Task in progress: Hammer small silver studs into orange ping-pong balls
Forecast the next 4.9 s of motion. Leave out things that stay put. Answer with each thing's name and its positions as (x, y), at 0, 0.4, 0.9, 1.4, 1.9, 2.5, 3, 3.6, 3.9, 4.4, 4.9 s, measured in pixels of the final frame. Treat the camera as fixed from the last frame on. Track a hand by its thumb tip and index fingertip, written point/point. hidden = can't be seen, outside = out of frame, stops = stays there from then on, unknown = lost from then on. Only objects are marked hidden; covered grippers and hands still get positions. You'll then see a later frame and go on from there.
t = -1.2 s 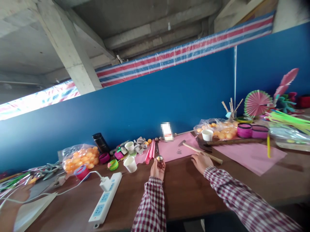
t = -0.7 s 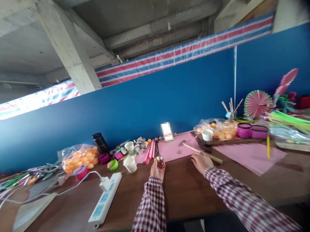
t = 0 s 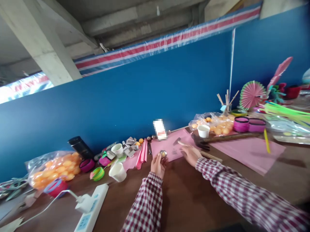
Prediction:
left hand: (161, 153)/(161, 153) (161, 152)/(162, 153) (162, 153)/(163, 154) (161, 153)/(163, 154) (161, 154)/(162, 154) (162, 154)/(162, 153) (162, 153)/(162, 150) (163, 154)/(164, 150) (164, 154)/(164, 150) (165, 155)/(164, 151) (167, 156)/(166, 151)
right hand: (183, 151)/(180, 150) (179, 147)/(175, 148) (176, 149)/(174, 151) (177, 149)/(176, 152) unknown

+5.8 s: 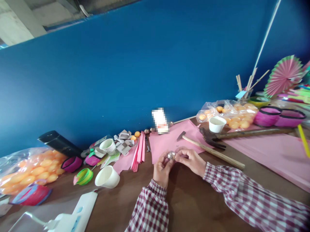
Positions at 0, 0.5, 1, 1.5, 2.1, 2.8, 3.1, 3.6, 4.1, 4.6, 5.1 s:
left hand: (172, 160)/(168, 150) (172, 160)/(169, 150) (173, 161)/(170, 150) (174, 161)/(171, 151) (171, 159)/(168, 150) (167, 156)/(172, 153) (169, 157)/(170, 152) (168, 157)/(166, 149) (165, 156)/(165, 155) (168, 156)/(167, 153) (168, 157)/(167, 151)
right hand: (177, 158)/(176, 160) (176, 158)/(176, 160) (177, 158)/(177, 159) (176, 158)/(173, 154) (177, 157)/(174, 153) (177, 162)/(172, 152) (176, 160)/(172, 150) (178, 157)/(175, 147) (183, 149)/(177, 148) (183, 149)/(182, 152) (183, 148)/(183, 150)

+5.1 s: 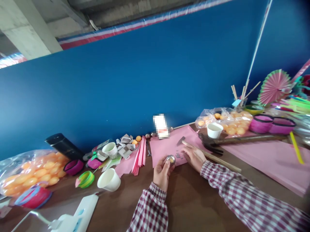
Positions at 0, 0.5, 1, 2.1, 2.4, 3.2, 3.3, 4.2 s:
right hand: (182, 152)/(182, 155) (182, 152)/(181, 155) (179, 157)/(178, 158) (177, 160)/(177, 162) (176, 161)/(176, 163) stops

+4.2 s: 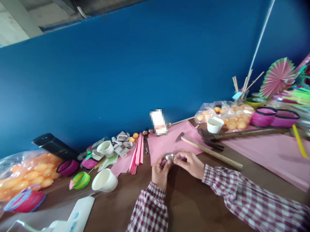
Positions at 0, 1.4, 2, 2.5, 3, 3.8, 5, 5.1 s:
silver-studded orange ping-pong ball: (170, 157) (170, 158) (170, 158) (170, 158) (170, 157) (170, 159) (158, 155) (158, 155)
small hammer with light wooden handle: (209, 151) (209, 151) (209, 151) (209, 151) (209, 151) (209, 151) (200, 145) (200, 145)
left hand: (170, 161)/(167, 152) (170, 160)/(168, 152) (172, 161)/(168, 152) (172, 162)/(169, 153) (172, 163)/(169, 154) (170, 160)/(170, 153) (156, 157)/(155, 152) (156, 157)/(154, 151)
right hand: (175, 160)/(175, 163) (175, 160)/(175, 163) (176, 160)/(177, 161) (176, 160)/(172, 154) (175, 160)/(172, 155) (176, 159)/(172, 155) (196, 145)/(191, 142) (199, 144)/(193, 141)

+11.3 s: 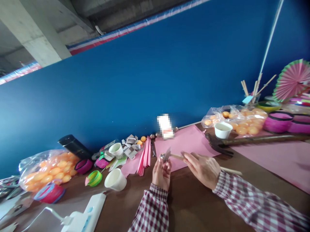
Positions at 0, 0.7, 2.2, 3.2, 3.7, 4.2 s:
silver-studded orange ping-pong ball: (163, 157) (162, 157) (164, 157) (167, 160) (172, 160) (173, 161)
small hammer with light wooden handle: (202, 164) (200, 161) (203, 164) (202, 163) (212, 153) (211, 155)
left hand: (162, 159)/(162, 156) (161, 159)/(162, 156) (162, 160)/(163, 155) (167, 160)/(165, 154) (171, 162)/(169, 156) (172, 162)/(170, 156)
right hand: (187, 160)/(182, 152) (187, 160)/(182, 151) (189, 159)/(181, 149) (189, 158)/(181, 149) (198, 149)/(191, 144) (192, 156)/(192, 160)

